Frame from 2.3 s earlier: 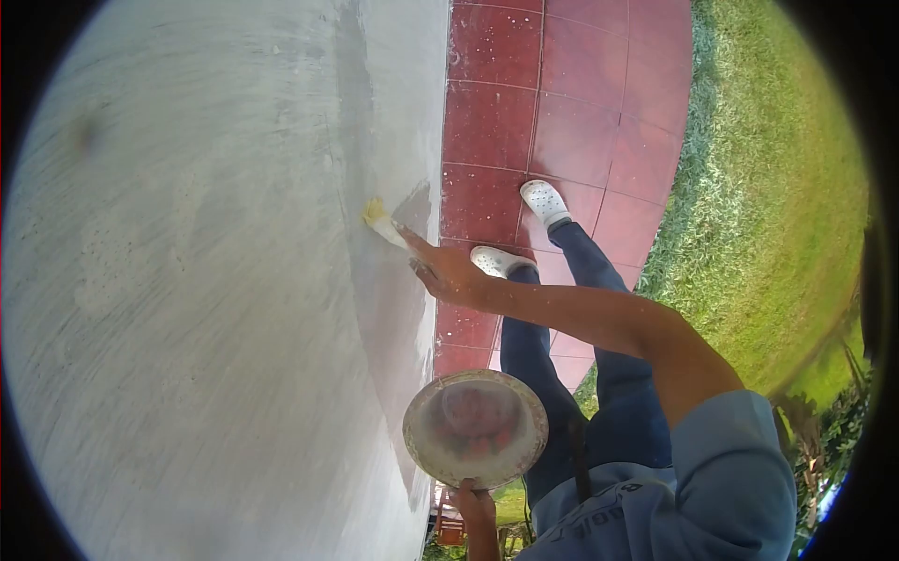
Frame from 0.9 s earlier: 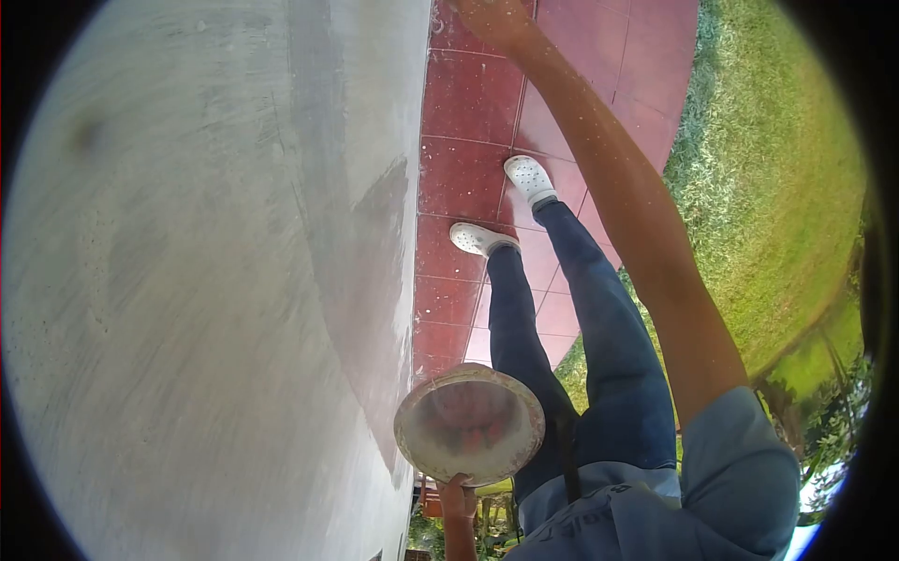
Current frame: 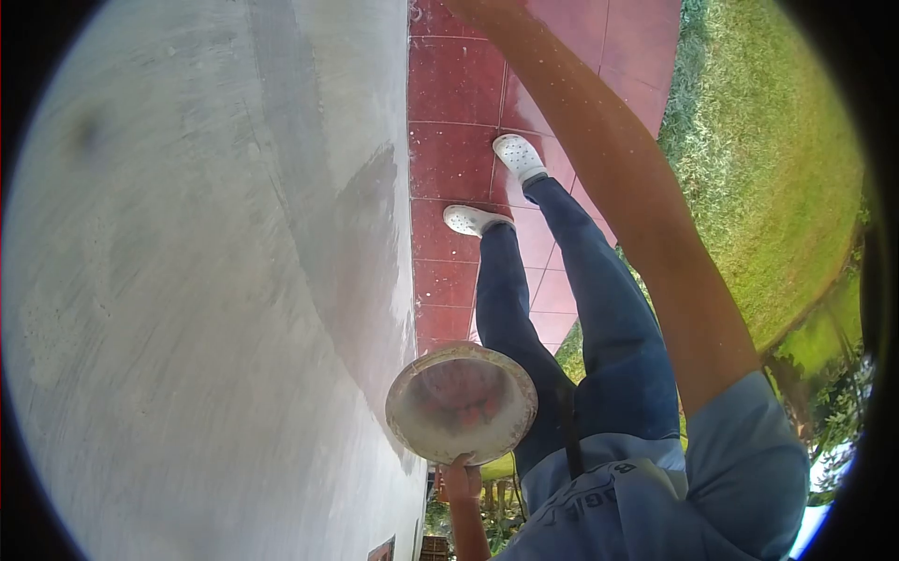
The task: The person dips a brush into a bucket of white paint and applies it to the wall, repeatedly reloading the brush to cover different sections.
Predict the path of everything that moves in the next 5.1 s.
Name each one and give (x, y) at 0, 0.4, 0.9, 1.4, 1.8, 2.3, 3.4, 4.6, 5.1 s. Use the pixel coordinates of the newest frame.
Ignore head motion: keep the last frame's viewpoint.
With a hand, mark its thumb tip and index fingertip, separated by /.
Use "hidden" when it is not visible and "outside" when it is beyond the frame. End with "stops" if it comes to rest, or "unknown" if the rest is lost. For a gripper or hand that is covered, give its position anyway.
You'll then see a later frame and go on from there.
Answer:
white paintbrush with yellow bristles: hidden (390, 285) (356, 174) (387, 151) (361, 195) (414, 141) (389, 153) (379, 145) (353, 143)

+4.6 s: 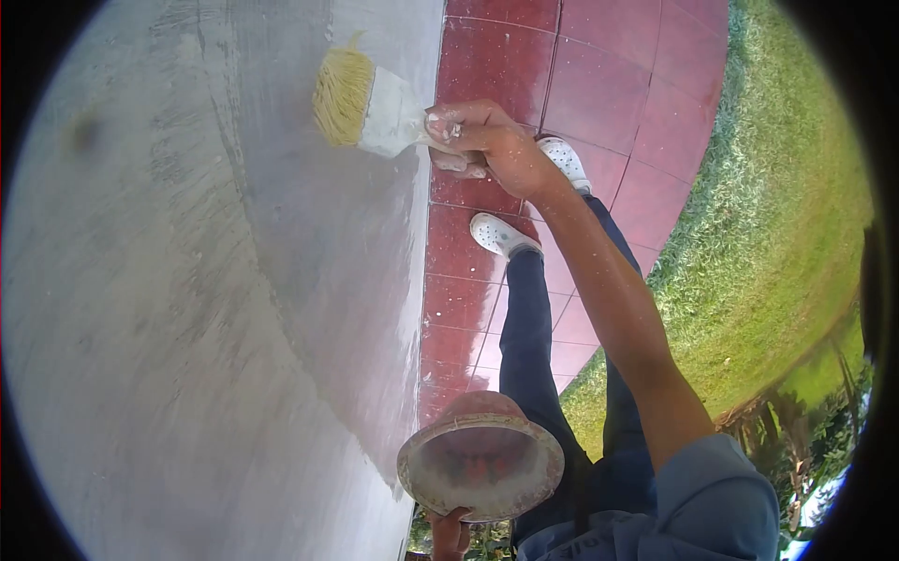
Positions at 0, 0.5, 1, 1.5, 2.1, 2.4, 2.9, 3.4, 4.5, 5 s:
white paintbrush with yellow bristles: (386, 112) (337, 92) (389, 132) (470, 245) (806, 440) hidden hidden hidden hidden outside
paint-stained reddish bucket: (480, 460) (481, 461) (480, 455) (464, 458) outside outside hidden hidden hidden hidden
left hand: (467, 513)/(446, 489) (475, 512)/(453, 488) (474, 506)/(454, 484) (465, 514)/(442, 486) outside/(445, 560) outside outside outside unknown
right hand: (421, 145)/(410, 158) (411, 98)/(414, 125) (431, 136)/(451, 141) (493, 229)/(500, 234) (794, 465)/(788, 453) unknown

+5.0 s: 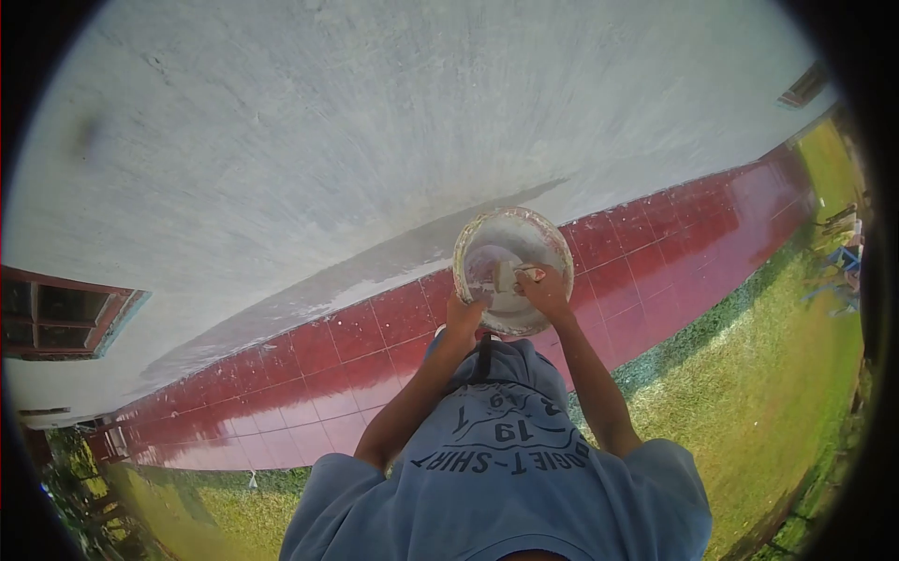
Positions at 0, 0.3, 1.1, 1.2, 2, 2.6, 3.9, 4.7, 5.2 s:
white paintbrush with yellow bristles: (506, 276) (477, 278) (422, 273) (412, 279) (400, 330) (342, 407) (261, 403) (375, 351) (335, 324)
paint-stained reddish bucket: (513, 272) (490, 277) (422, 292) (414, 299) (396, 328) (344, 379) (257, 380) (326, 386) (318, 384)
left hand: (488, 303)/(481, 281) (466, 305)/(461, 288) (407, 318)/(394, 300) (400, 323)/(387, 304) (382, 335)/(371, 313) (332, 394)/(322, 374) (237, 388)/(241, 376) (304, 383)/(305, 378) (303, 380)/(306, 375)
right hand: (522, 272)/(519, 270) (486, 266)/(482, 265) (407, 276)/(412, 271) (403, 278)/(410, 273) (416, 323)/(419, 325) (351, 401)/(353, 396) (267, 426)/(270, 415) (371, 362)/(368, 362) (340, 331)/(341, 331)

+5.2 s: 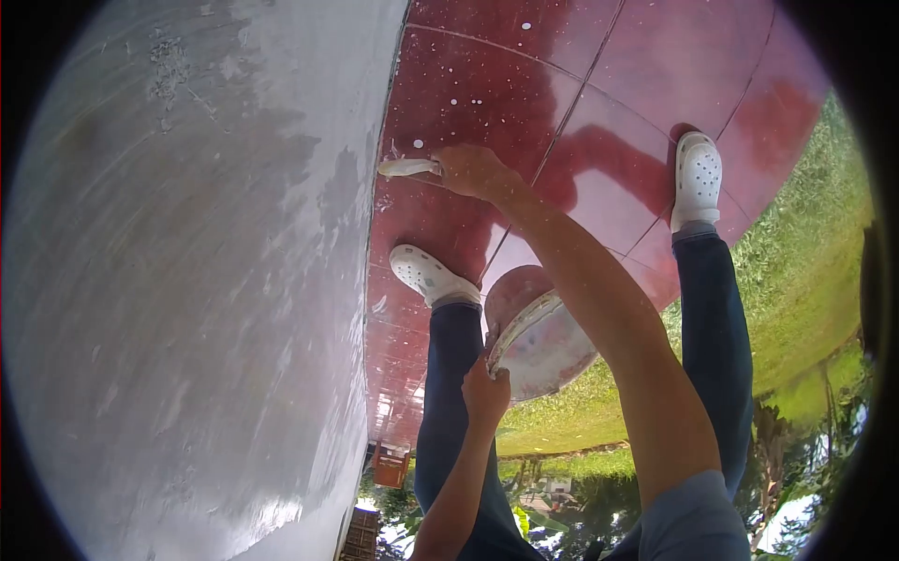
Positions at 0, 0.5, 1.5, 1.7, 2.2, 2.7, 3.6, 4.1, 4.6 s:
white paintbrush with yellow bristles: (407, 167) hidden hidden (397, 49) (387, 115) (379, 137) (395, 54) (329, 264) (394, 163)
paint-stained reddish bucket: (534, 337) (547, 321) (553, 347) (554, 353) (553, 342) (579, 335) (547, 360) (558, 366) (548, 350)
right hand: (438, 168)/(440, 163) outside unknown

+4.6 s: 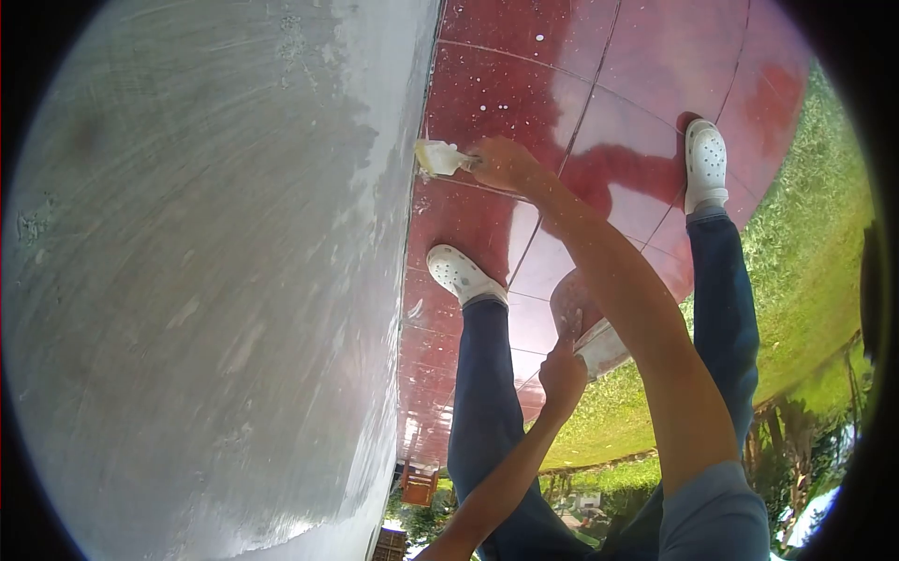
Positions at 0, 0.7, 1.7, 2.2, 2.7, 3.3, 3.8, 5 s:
white paintbrush with yellow bristles: (441, 157) (419, 196) (387, 192) (453, 145) (377, 173) (341, 154) (364, 101) (415, 41)
paint-stained reddish bucket: (587, 325) (616, 302) (612, 308) (635, 304) (621, 306) (621, 299) (625, 295) (590, 317)
left hand: (576, 357)/(566, 316) (582, 348)/(571, 346) (574, 353)/(571, 347) (584, 346)/(569, 326) (582, 346)/(566, 342) (578, 341)/(557, 318) (575, 338)/(558, 314) (572, 341)/(555, 304)
right hand: (459, 173)/(463, 170) (434, 207)/(440, 212) (417, 222)/(434, 227) (468, 155)/(483, 169) (410, 178)/(423, 191) (394, 164)/(415, 185) (438, 122)/(462, 144) (445, 52)/(472, 68)

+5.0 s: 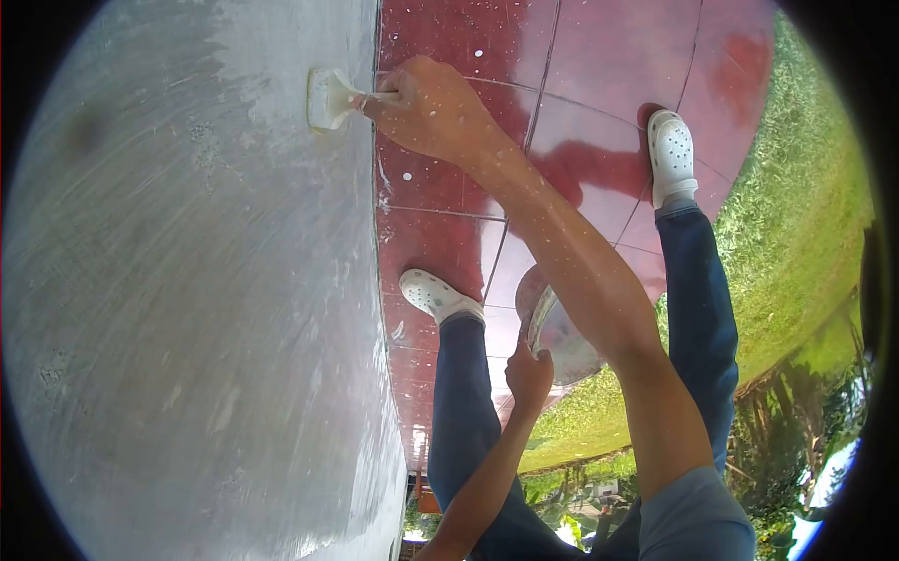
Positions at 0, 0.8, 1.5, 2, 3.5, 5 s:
white paintbrush with yellow bristles: (334, 98) (202, 22) outside (474, 133) (546, 231) (354, 145)
paint-stained reddish bucket: (558, 330) (553, 323) (563, 310) (548, 265) (535, 250) (538, 255)
left hand: (542, 355)/(522, 320) (543, 349)/(520, 324) (540, 347)/(518, 316) (529, 322)/(509, 301) (532, 317)/(502, 300) (530, 310)/(505, 290)
right hand: (364, 105)/(396, 113) (315, 26)/(337, 66) outside/(348, 21) (536, 120)/(545, 140) (595, 237)/(583, 235) (393, 166)/(384, 139)

